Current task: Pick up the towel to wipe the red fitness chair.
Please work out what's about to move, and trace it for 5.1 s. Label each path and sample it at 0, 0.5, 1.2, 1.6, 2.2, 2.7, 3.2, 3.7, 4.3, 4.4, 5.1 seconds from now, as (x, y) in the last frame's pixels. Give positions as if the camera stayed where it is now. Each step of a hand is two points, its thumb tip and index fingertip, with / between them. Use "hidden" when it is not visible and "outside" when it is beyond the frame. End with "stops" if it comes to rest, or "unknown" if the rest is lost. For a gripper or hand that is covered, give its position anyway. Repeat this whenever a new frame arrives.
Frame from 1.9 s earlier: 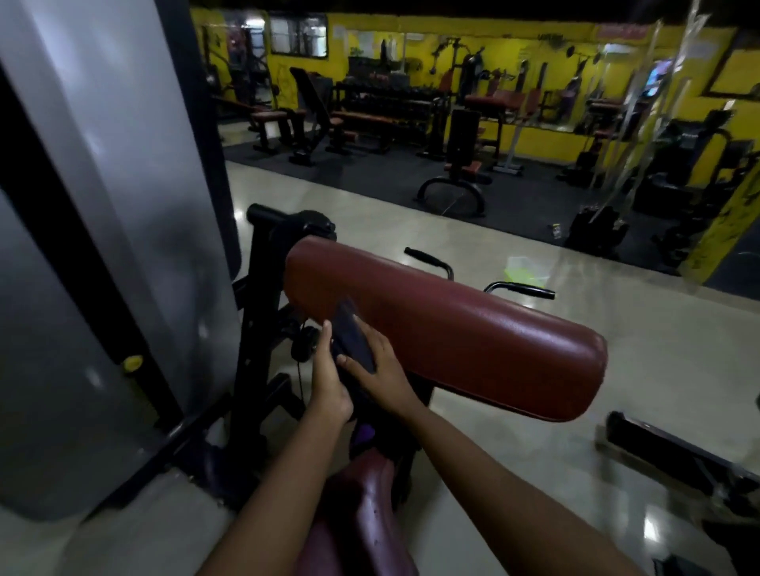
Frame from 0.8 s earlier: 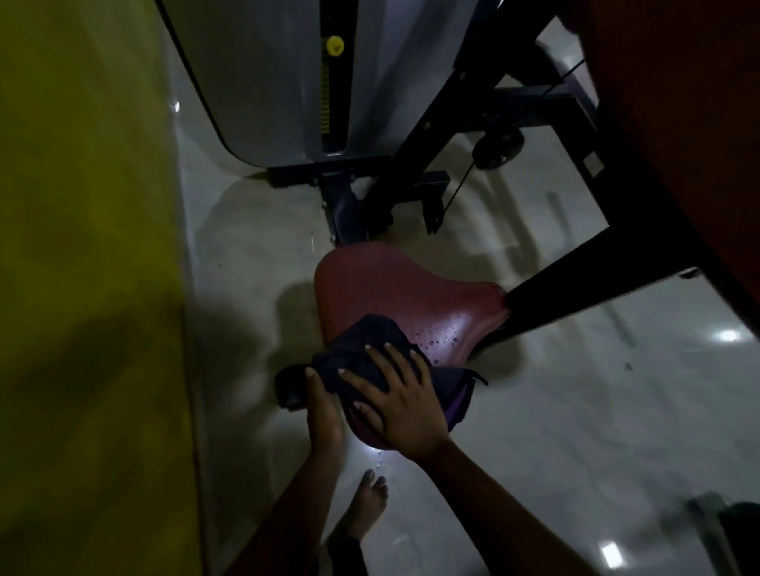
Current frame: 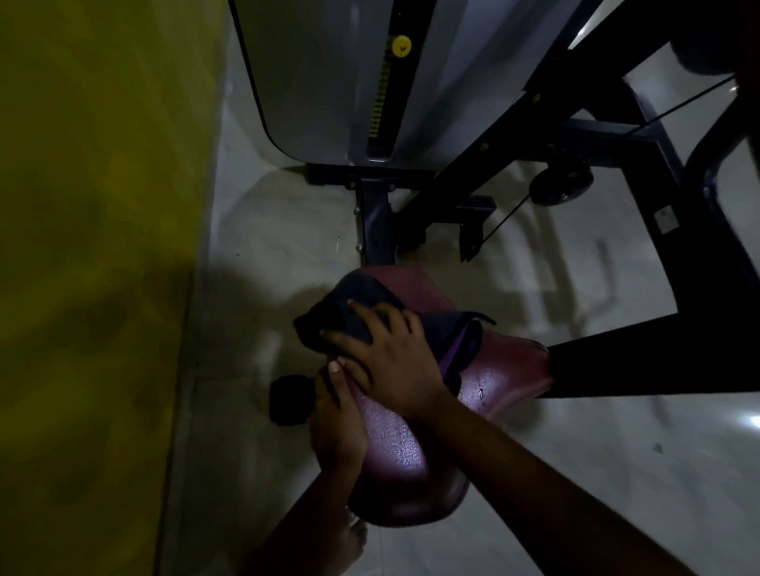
dark blue towel with purple trim: (386, 330) (452, 383) (492, 358) (503, 356) (501, 420) (467, 477) (434, 508) (379, 396) (404, 291) (421, 297) (419, 420)
left hand: (329, 365)/(330, 360) (334, 362)/(333, 362) (344, 369)/(333, 368) (343, 371)/(336, 369) (344, 371)/(331, 372) (343, 376)/(329, 373) (333, 378)/(341, 371) (283, 389)/(318, 380) (339, 323)/(334, 336) (343, 325)/(335, 339) (339, 345)/(338, 353)
right hand: (345, 346)/(338, 319) (409, 367)/(428, 336) (446, 328)/(459, 301) (478, 325)/(493, 319) (538, 384)/(565, 395) (474, 446)/(499, 427) (399, 511)/(438, 469) (328, 431)/(324, 397) (365, 275)/(368, 251) (386, 278)/(392, 254) (371, 429)/(389, 371)

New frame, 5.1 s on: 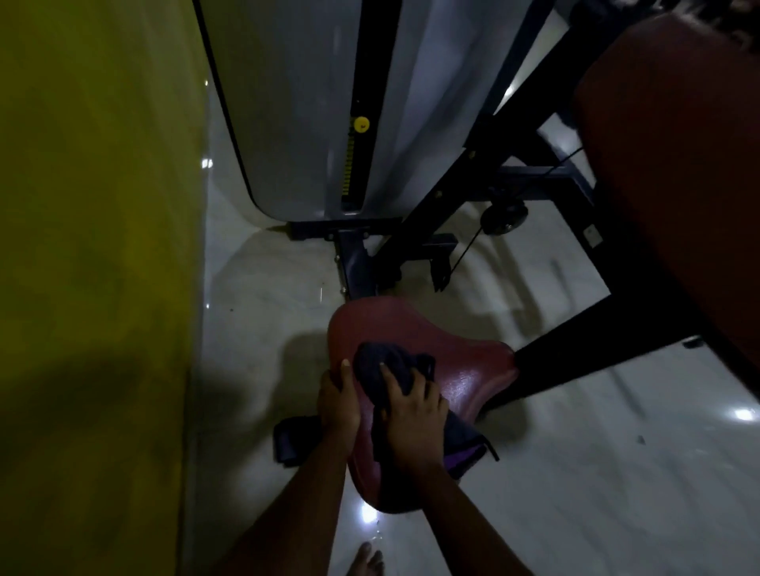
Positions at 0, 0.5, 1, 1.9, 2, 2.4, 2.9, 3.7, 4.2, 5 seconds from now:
dark blue towel with purple trim: (416, 410) (485, 514) outside outside outside outside outside outside outside outside
left hand: (342, 359)/(341, 370) (388, 423)/(388, 404) outside outside outside outside outside outside outside outside
right hand: (377, 424)/(385, 374) (508, 480)/(506, 419) outside outside outside outside outside outside outside outside

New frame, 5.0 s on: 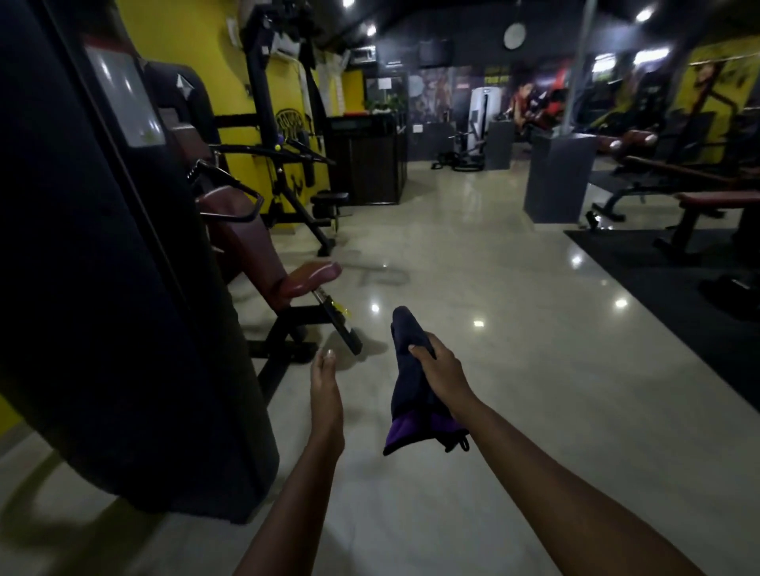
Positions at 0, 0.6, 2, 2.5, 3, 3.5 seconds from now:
dark blue towel with purple trim: (418, 385) (379, 244) (233, 194) (220, 200) (226, 195) (244, 197)
left hand: (330, 358)/(319, 347) (331, 223)/(322, 230) (212, 201)/(203, 208) (201, 197)/(192, 211) (210, 198)/(191, 212) (214, 202)/(191, 208)
right hand: (414, 345)/(411, 335) (373, 223)/(369, 222) (226, 188)/(219, 181) (214, 199)/(204, 193) (216, 193)/(209, 190) (233, 192)/(234, 190)

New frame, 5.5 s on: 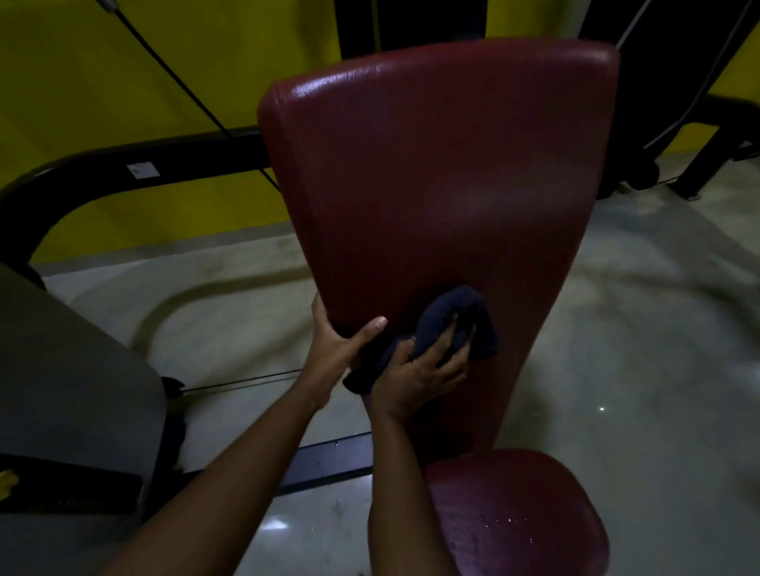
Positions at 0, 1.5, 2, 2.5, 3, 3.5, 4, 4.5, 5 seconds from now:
dark blue towel with purple trim: (433, 336) (481, 399) (460, 401) (422, 404) (498, 70) (531, 95) (545, 93) (586, 215) (581, 234)
left hand: (383, 321)/(335, 284) (391, 377)/(363, 357) (384, 381)/(367, 360) (347, 416)/(330, 373) (389, 155)/(370, 93) (386, 162)/(371, 82) (448, 178)/(472, 92) (529, 219)/(557, 155) (518, 255)/(547, 197)
right hand: (422, 344)/(454, 332) (487, 395)/(521, 382) unknown

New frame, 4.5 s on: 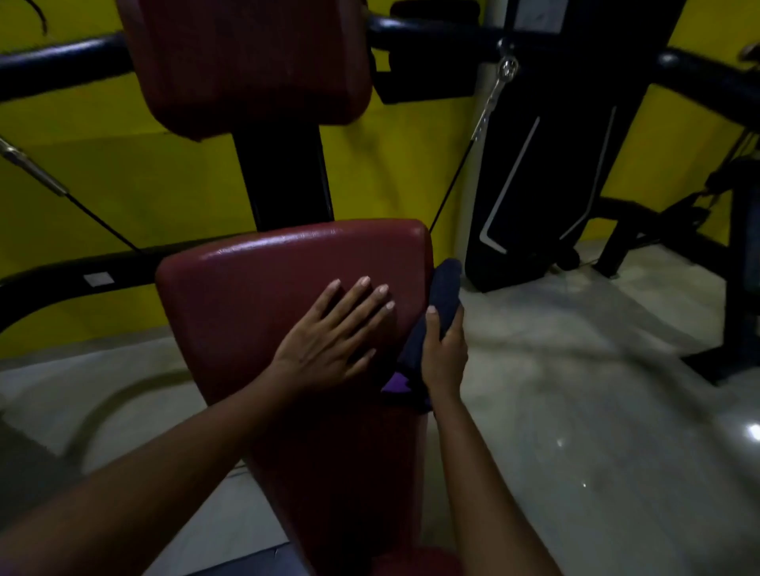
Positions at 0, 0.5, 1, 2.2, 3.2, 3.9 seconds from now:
dark blue towel with purple trim: (430, 333) (428, 347) (420, 465) (372, 545) (169, 331) (231, 449)
left hand: (374, 342)/(387, 296) (373, 370)/(383, 326) (384, 432)/(400, 401) (322, 496)/(323, 459) (146, 302)/(117, 285) (198, 417)/(203, 410)
right hand: (429, 305)/(450, 295) (434, 322)/(457, 307) (426, 445)/(438, 433) (382, 495)/(400, 481) (237, 326)/(210, 285) (232, 321)/(201, 281)

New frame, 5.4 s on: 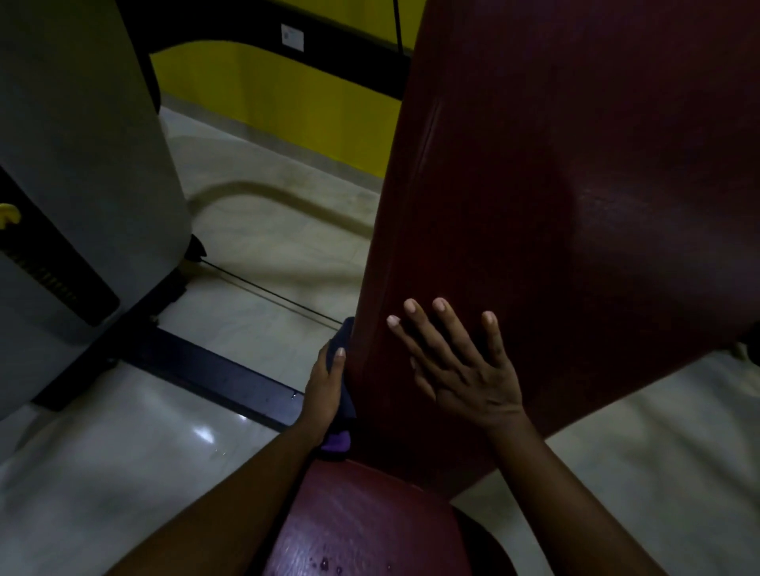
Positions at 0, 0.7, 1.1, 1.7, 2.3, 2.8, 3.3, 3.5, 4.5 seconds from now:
dark blue towel with purple trim: (340, 386) (314, 460) (464, 550) outside outside (280, 565) (355, 485) (403, 494) outside
left hand: (339, 344)/(340, 334) (299, 372)/(309, 358) (421, 516)/(467, 462) outside outside outside outside outside outside
right hand: (415, 355)/(393, 319) (358, 471)/(369, 378) (460, 557)/(469, 420) outside outside outside (332, 474)/(329, 439) (390, 484)/(389, 454) outside

